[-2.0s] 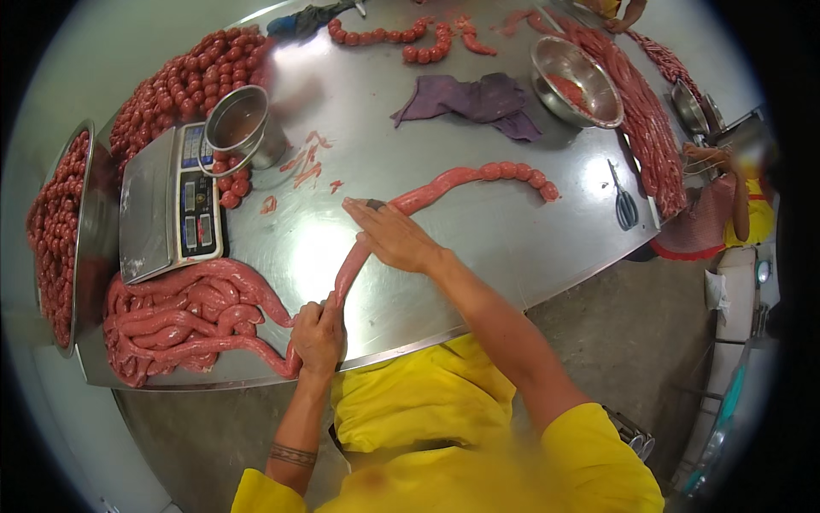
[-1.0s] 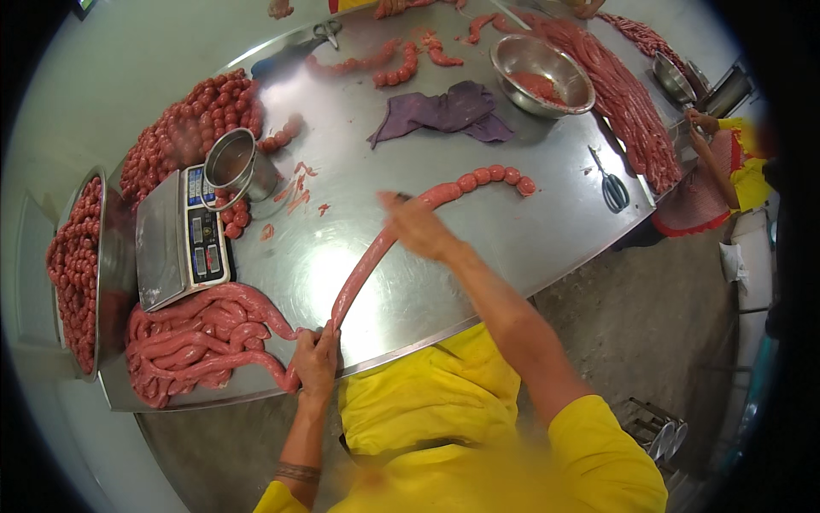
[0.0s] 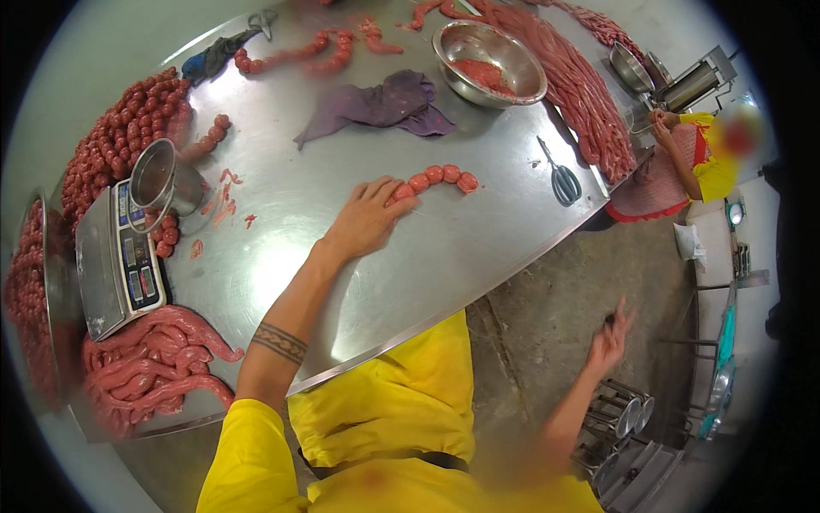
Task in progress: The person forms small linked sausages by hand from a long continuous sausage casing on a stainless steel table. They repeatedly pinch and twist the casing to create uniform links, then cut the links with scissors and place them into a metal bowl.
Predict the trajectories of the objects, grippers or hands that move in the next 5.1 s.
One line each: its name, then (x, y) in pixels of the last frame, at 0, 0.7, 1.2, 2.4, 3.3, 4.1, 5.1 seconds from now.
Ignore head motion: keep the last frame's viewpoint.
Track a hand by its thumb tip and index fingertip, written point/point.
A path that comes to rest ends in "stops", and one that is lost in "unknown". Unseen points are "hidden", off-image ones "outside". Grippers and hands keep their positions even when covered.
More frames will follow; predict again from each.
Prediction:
chain of tied sausage links: (425, 178) (404, 187) (413, 196) (410, 230) (412, 204) stops
long unlinked sausage casing: (211, 383) (280, 316) (287, 299) (278, 317) (283, 308) (280, 311) (274, 320)
thin white string: hidden (482, 340) hidden hidden hidden hidden (502, 379)
left hand: (388, 219)/(412, 198) (372, 215)/(361, 209) (376, 237)/(375, 227) (365, 259)/(365, 253) (369, 234)/(362, 236) (371, 245)/(365, 242) (385, 244)/(375, 205)
right hand: (617, 332)/(632, 309) (491, 366)/(482, 343) (601, 323)/(607, 307) (473, 264)/(492, 225) (527, 224)/(537, 213) (592, 374)/(594, 360) (549, 409)/(542, 407)

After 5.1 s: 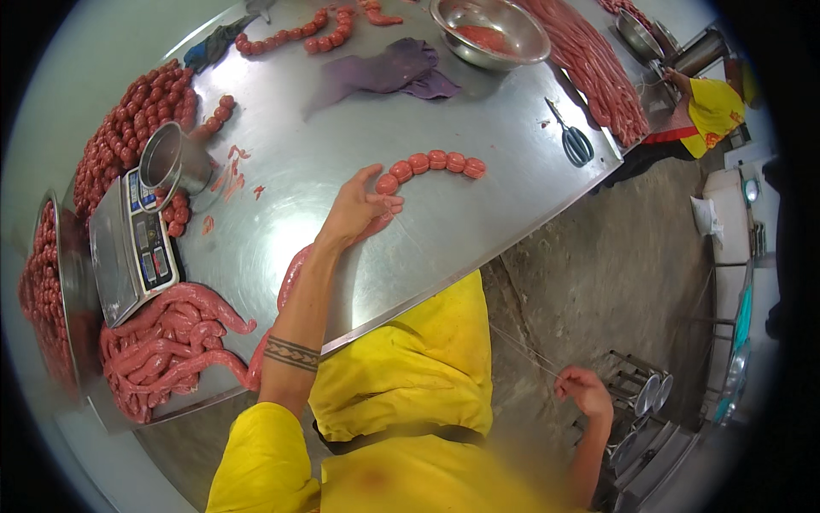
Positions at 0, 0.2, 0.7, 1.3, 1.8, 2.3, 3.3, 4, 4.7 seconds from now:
chain of tied sausage links: (419, 163) (419, 164) (421, 190) (417, 180) (417, 192) (413, 182) (416, 174) (430, 161) (435, 160)
long unlinked sausage casing: (286, 290) (231, 363) (288, 293) (286, 294) (287, 301) (287, 299) (248, 280) (296, 280) (301, 270)
thin white string: (519, 346) (442, 258) (437, 260) (431, 263) (467, 230) (495, 294) (443, 246) stops
left hand: (394, 207)/(383, 170) (386, 193)/(381, 173) (383, 203)/(375, 197) (388, 208)/(381, 188) (382, 203)/(377, 202) (386, 217)/(381, 195) (179, 317)/(174, 316) (281, 340)/(267, 327) (271, 324)/(266, 317)
right hand: (568, 379)/(561, 377) (564, 377)/(560, 376) (513, 193)/(527, 170) (567, 386)/(563, 382) (489, 188)/(490, 165) (599, 358)/(591, 349) (450, 165)/(441, 146) (252, 345)/(224, 305) (397, 188)/(374, 171)

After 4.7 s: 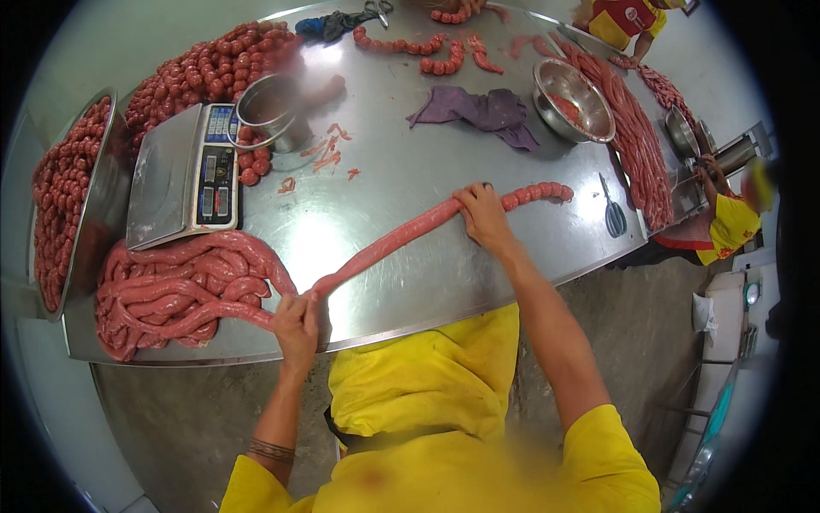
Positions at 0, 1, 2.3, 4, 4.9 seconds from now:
chain of tied sausage links: (515, 199) (506, 198) (508, 200) (489, 205) (486, 201)
long unlinked sausage casing: (365, 259) (354, 254) (350, 255) (250, 313) (329, 284)
thin white string: (519, 266) (519, 266) (559, 265) (543, 431) (533, 353)
left hand: (317, 302)/(313, 294) (311, 324)/(301, 309) (457, 205)/(456, 174) (434, 229)/(444, 227) (418, 209)/(414, 199)
right hand: (469, 214)/(455, 193) (517, 208)/(527, 190) (444, 226)/(451, 199) (561, 452)/(561, 445) (564, 380)/(563, 373)

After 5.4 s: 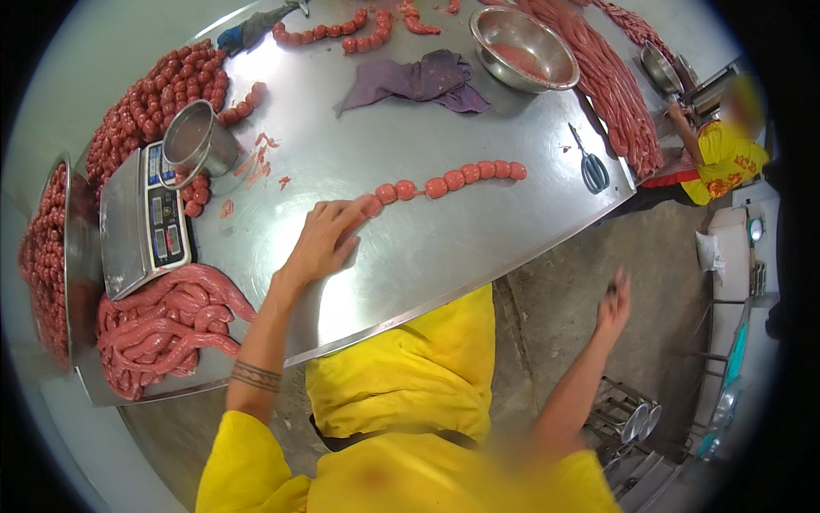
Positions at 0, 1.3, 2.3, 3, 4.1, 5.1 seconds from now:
chain of tied sausage links: (436, 187) (429, 188) (431, 186) (416, 189) (407, 196) (381, 140)
long unlinked sausage casing: (220, 342) (229, 346) (233, 345) (255, 347) (248, 345) (203, 337)
thin white string: hidden (505, 229) (541, 273) hidden (435, 289) (457, 238)
left hand: (356, 233)/(367, 199) (336, 247)/(345, 210) (346, 222)/(358, 205) (327, 224)/(316, 218) (316, 249)/(305, 238) (281, 218)/(277, 218)
right hand: (622, 287)/(626, 272) (604, 220)/(601, 212) (630, 329)/(638, 312) (476, 342)/(471, 318) (350, 332)/(326, 286) (372, 178)/(385, 151)

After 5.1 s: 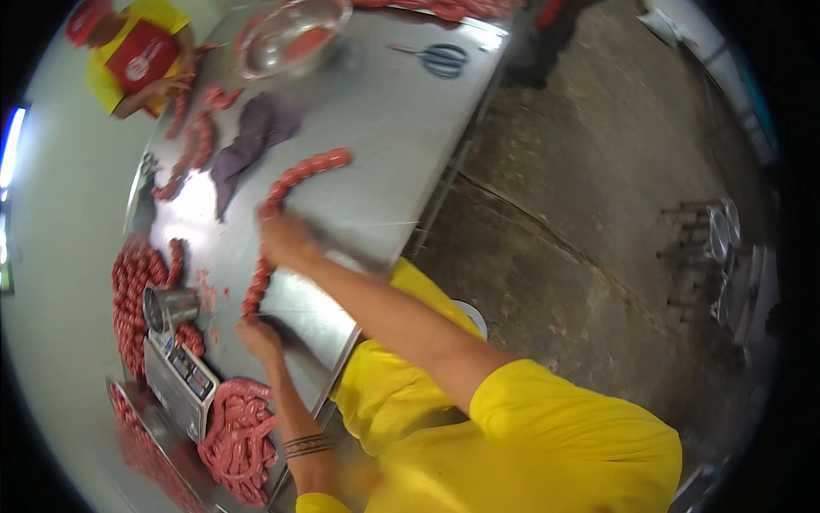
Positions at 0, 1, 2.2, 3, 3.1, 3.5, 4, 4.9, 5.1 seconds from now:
chain of tied sausage links: (274, 200) (288, 225) (297, 241) (294, 248) (287, 260) (295, 247) (291, 249) (291, 258) (296, 255)
long unlinked sausage casing: (260, 427) (291, 387) (294, 414) (290, 416) (289, 416) (291, 416) (276, 424) (277, 422) (282, 421)
thin white string: (378, 224) (529, 302) hidden hidden hidden hidden (561, 284) (342, 348) (241, 362)
left hand: (253, 312)/(253, 314) (248, 316)/(253, 320) (271, 331)/(277, 335) (281, 339)/(283, 344) (282, 339)/(284, 345) (272, 336)/(277, 341) (264, 341)/(268, 341) (253, 348)/(254, 336) (284, 337)/(268, 325)
right hand: (273, 242)/(266, 216) (609, 305)/(598, 300) (412, 335)/(382, 313) (350, 163)/(347, 147) (288, 256)/(294, 244) (536, 243)/(519, 235) (617, 249)/(616, 248) (288, 323)/(275, 308) (351, 360)/(310, 350)

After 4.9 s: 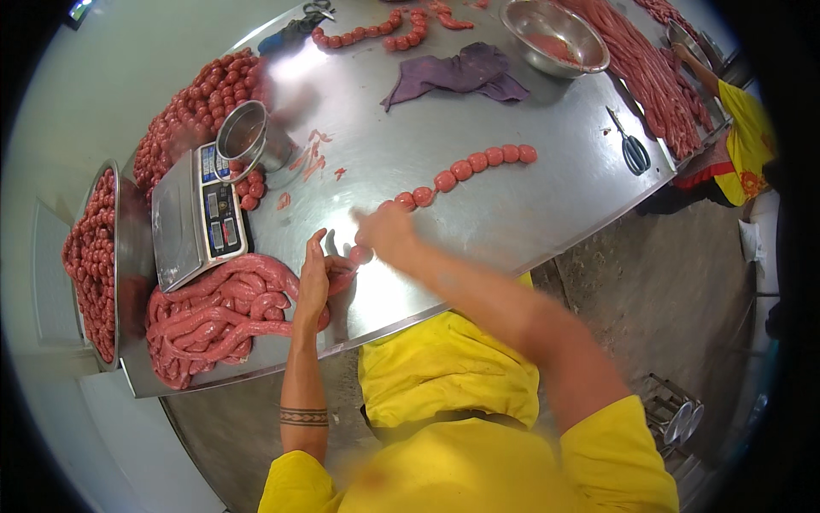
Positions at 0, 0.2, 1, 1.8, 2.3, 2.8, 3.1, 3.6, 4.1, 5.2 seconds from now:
chain of tied sausage links: (428, 194) (428, 194) (431, 196) (435, 199) (442, 198) (441, 203) (438, 205) (433, 208) (449, 196) hidden
long unlinked sausage casing: (275, 328) (282, 330) (281, 329) (273, 329) (300, 327) (298, 332) (286, 331) (290, 332) (325, 326) (297, 324)
blue-handled scissors: (632, 147) (632, 147) (632, 147) (632, 147) (630, 147) (596, 151) (392, 295) (483, 225) (629, 153) (623, 177)
thin white string: (513, 307) (484, 285) (467, 271) hidden hidden (458, 260) stops
left hand: (326, 245)/(326, 232) (362, 256)/(349, 232) (363, 231)/(358, 223) (357, 229)/(357, 213) (359, 241)/(343, 215) (353, 281)/(348, 271) (346, 280)/(344, 275) (351, 297)/(345, 292) (441, 205)/(429, 182) (344, 319)/(327, 306)
right hand: (369, 245)/(364, 222) (415, 320)/(391, 287) (369, 264)/(370, 250) (633, 359)/(629, 357) (648, 163)/(642, 161) (595, 174)/(602, 173) (445, 290)/(427, 328) (504, 219)/(492, 226) (623, 166)/(631, 161) (381, 297)/(378, 282)

